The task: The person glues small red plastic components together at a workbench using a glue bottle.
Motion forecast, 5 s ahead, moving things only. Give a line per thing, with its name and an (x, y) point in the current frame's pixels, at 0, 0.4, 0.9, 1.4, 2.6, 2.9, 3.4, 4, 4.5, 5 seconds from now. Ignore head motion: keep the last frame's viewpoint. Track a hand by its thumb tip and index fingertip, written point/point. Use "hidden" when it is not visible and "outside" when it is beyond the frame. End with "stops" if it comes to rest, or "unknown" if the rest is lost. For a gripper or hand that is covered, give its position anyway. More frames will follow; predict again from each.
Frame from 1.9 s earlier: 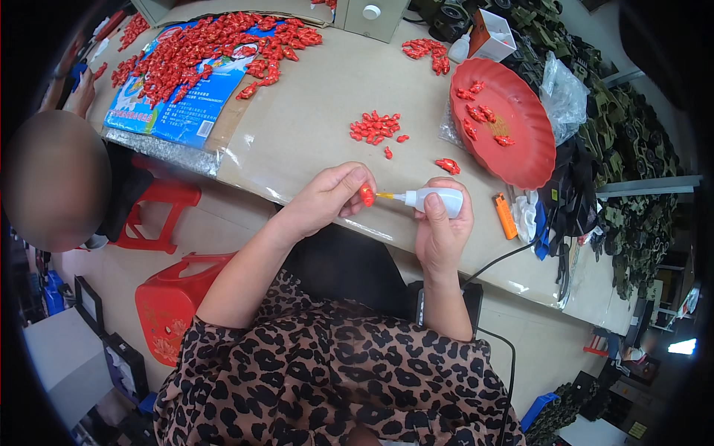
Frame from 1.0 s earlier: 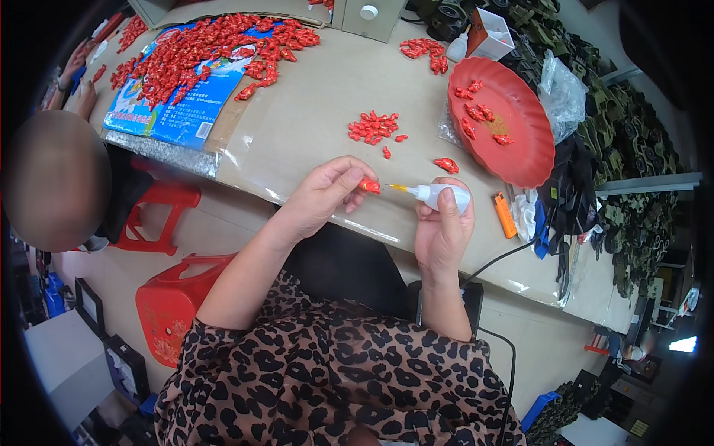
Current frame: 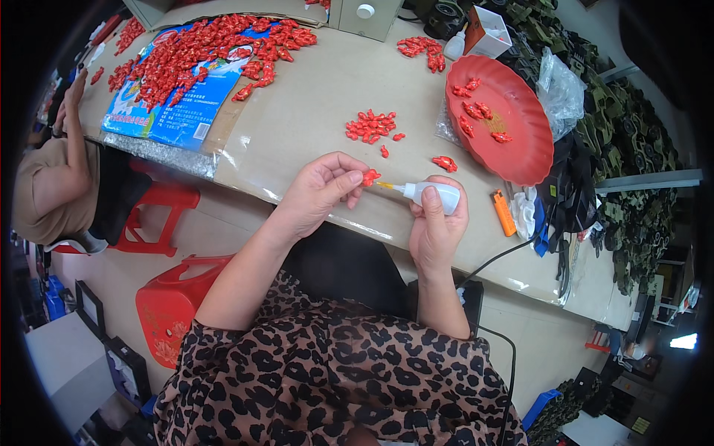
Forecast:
white glue bottle with yellow nozzle: (431, 195) (430, 191) (427, 192) hidden (391, 142) (428, 165) (421, 211) (415, 216) stops
red plastic body with gold markings: (369, 177) (365, 172) (360, 175) (361, 176) (346, 187) (359, 191) (374, 208) stops
small red plastic piece: (384, 152) (384, 152) (384, 152) (384, 152) hidden hidden (401, 199) (386, 205) hidden hidden
left hand: (361, 175)/(366, 173) (358, 173)/(368, 163) (357, 183)/(363, 161) (356, 184)/(362, 164) (327, 170)/(345, 179) (342, 172)/(362, 183) (363, 187)/(379, 201) (363, 188)/(378, 199) (362, 187)/(380, 198) (364, 194)/(386, 192)

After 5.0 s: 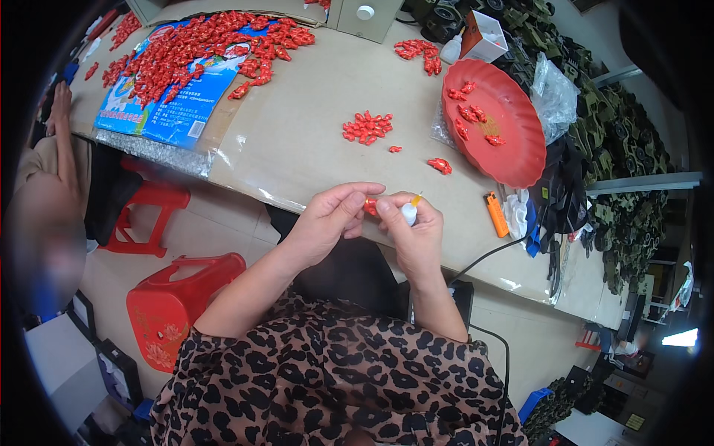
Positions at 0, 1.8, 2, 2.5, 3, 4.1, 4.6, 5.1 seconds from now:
white glue bottle with yellow nozzle: (408, 213) (396, 219) (396, 218) (400, 220) (404, 218) (406, 223) (406, 228) (405, 233)
red plastic body with gold markings: (370, 206) (357, 202) (358, 200) (360, 202) (364, 205) (366, 205) (366, 212) (365, 215)
left hand: (360, 195)/(382, 194) (361, 206)/(378, 199) (363, 206)/(378, 198) (365, 208)/(380, 200) (370, 213)/(385, 202) (369, 212)/(387, 205) (368, 214)/(386, 208) (365, 218)/(385, 211)
right hand: (381, 208)/(380, 205) (368, 213)/(370, 212) (368, 212)/(370, 210) (372, 212)/(375, 213) (377, 213)/(380, 214) (379, 215)/(383, 214) (376, 221)/(382, 221) (376, 226)/(381, 223)

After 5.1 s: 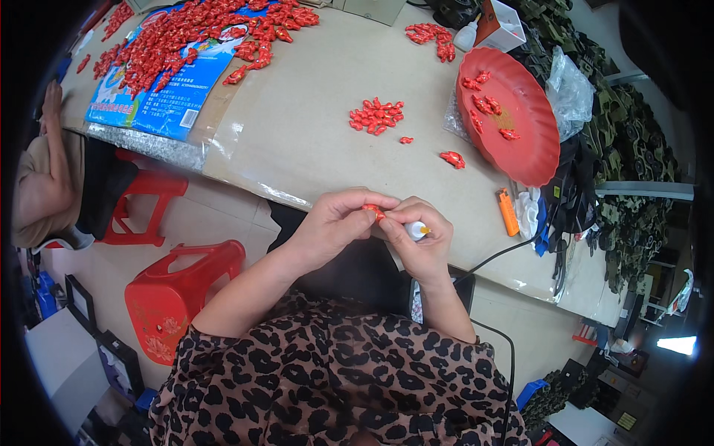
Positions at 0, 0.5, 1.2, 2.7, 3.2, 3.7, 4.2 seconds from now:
white glue bottle with yellow nozzle: (415, 231) (413, 232) (411, 235) (425, 213) (422, 217) (433, 219) (473, 219)
red plastic body with gold markings: (373, 211) (373, 212) (370, 214) (378, 200) (381, 202) (396, 205) (417, 189)
small red plastic piece: hidden hidden hidden (387, 207) (386, 209) (403, 207) (425, 193)
left hand: (373, 214)/(394, 206) (372, 215)/(394, 207) (372, 216)/(393, 208) (380, 202)/(396, 194) (379, 202)/(397, 194) (387, 194)/(395, 196) (412, 176)/(414, 181)

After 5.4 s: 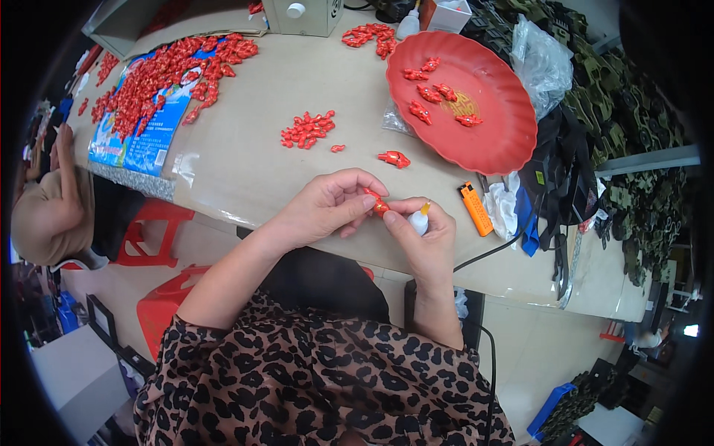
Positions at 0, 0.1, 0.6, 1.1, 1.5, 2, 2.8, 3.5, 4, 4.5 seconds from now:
white glue bottle with yellow nozzle: (417, 222) (419, 219) (417, 210) (417, 207) stops
right hand: (390, 216)/(391, 209) (390, 214)/(391, 210) (389, 213)/(390, 210) (388, 213)/(389, 210) (390, 212)/(390, 210) (389, 209)/(389, 208) (391, 201)/(391, 202) (389, 207)/(388, 206) (388, 208)/(388, 208) unknown

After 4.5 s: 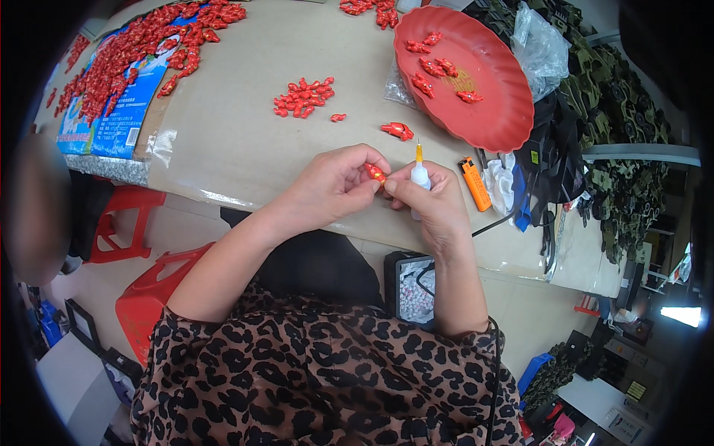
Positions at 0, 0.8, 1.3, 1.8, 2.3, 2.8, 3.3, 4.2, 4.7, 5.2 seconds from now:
white glue bottle with yellow nozzle: (420, 177) (422, 174) (444, 186) (430, 190) (429, 191) (428, 192) (441, 189) (395, 164) (389, 169) (393, 154)
red plastic body with gold markings: (376, 174) (376, 164) (393, 158) (387, 173) (383, 183) (383, 183) (386, 175) (400, 132) stops
small red plastic piece: hidden (385, 179) (404, 158) (401, 174) (395, 188) (394, 189) (397, 178) hidden hidden (412, 134)
left hand: (371, 189)/(384, 178) (382, 170)/(387, 168) (394, 138)/(388, 123) (381, 181)/(381, 165) (377, 192)/(382, 173) (377, 191)/(384, 169) (378, 182)/(386, 160) (242, 0)/outside outside (278, 143)/(294, 124)

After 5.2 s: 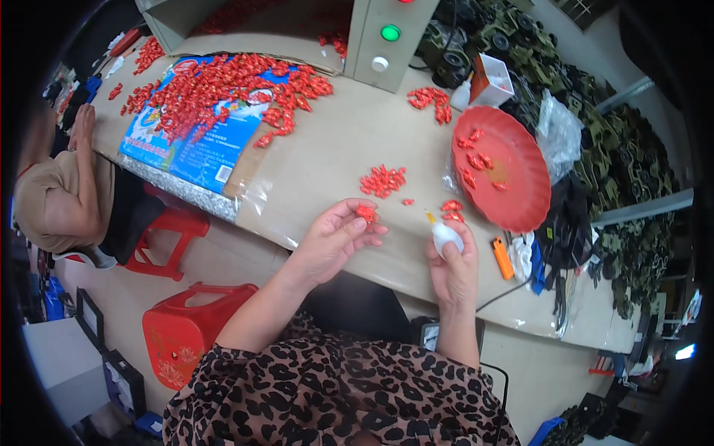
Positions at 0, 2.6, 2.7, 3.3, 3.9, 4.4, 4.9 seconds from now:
red plastic body with gold markings: (365, 213) (378, 230) (378, 230) (378, 228) (377, 226) (382, 230) (379, 235)
left hand: (363, 219)/(375, 205) (383, 241)/(384, 224) (383, 241)/(384, 224) unknown
right hand: (443, 245)/(450, 228) (432, 247)/(440, 238) (432, 247)/(440, 239) (433, 246)/(441, 237) (438, 243)/(442, 237) (457, 234)/(448, 229) (438, 242)/(441, 233)

